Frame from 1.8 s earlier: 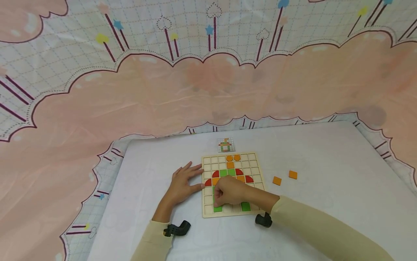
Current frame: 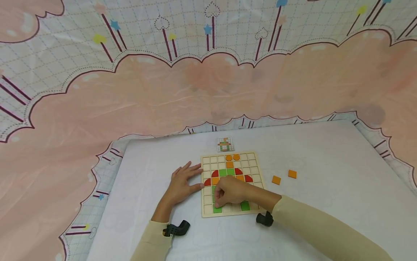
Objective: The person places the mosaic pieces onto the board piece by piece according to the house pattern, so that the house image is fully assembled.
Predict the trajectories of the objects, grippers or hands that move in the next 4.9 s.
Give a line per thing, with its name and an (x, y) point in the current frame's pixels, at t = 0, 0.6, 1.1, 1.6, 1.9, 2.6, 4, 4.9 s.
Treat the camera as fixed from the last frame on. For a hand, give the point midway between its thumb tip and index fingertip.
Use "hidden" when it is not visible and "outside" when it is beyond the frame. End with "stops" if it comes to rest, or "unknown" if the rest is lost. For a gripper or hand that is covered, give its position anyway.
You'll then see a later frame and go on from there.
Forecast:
orange square tile: (276, 180) hidden hidden (276, 181) (276, 181) (275, 179) (259, 182) (245, 188)
right hand: (212, 205) (236, 192) (265, 183) (272, 182) (272, 183) (270, 181) (255, 184) (241, 190)

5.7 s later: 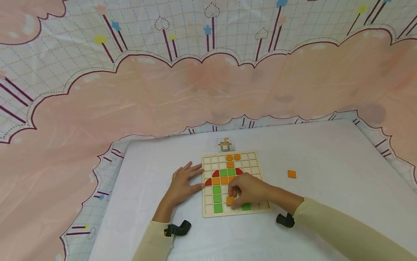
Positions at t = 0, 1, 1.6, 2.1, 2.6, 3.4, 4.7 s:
orange square tile: (292, 174) (292, 174) (292, 174) (292, 174) (292, 174) (286, 177) (271, 190)
right hand: (227, 202) (226, 208) (242, 195) (273, 180) (287, 175) (282, 179) (268, 189)

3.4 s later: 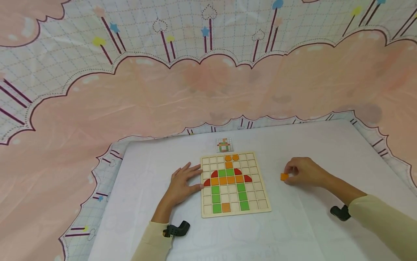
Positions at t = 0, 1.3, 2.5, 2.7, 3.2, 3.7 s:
orange square tile: (284, 177) (269, 189) (249, 192) (243, 195) (236, 203) (235, 207)
right hand: (280, 179) (266, 189) (245, 189) (240, 192) (232, 201) (232, 205)

